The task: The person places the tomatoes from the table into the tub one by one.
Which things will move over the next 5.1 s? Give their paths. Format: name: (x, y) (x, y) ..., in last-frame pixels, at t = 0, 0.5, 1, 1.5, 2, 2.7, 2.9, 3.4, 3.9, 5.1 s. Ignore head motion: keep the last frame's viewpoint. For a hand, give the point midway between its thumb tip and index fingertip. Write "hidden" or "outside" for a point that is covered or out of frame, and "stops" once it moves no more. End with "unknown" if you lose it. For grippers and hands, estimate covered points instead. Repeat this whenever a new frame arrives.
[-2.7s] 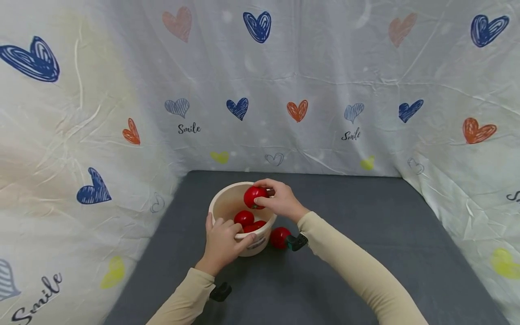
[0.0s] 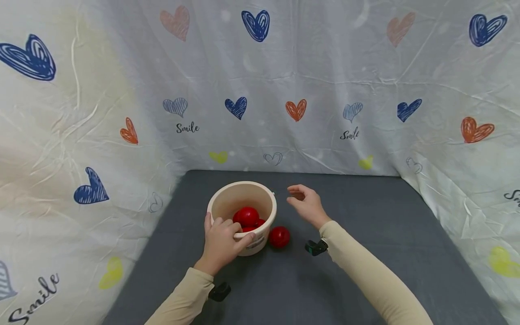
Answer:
red tomato: (279, 237) (279, 237) (279, 237) (278, 237) (278, 237) (293, 218) (293, 206) (279, 189) (259, 192) (252, 215)
right hand: (271, 193) (275, 209) (264, 229) (260, 229) (260, 230) (273, 210) (273, 200) (261, 184) (241, 188) (235, 195)

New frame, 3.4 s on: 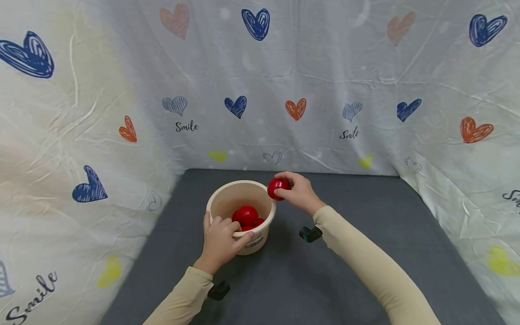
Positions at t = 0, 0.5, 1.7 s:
red tomato: (279, 189) (259, 192) (251, 214)
right hand: (260, 183) (240, 187) (234, 194)

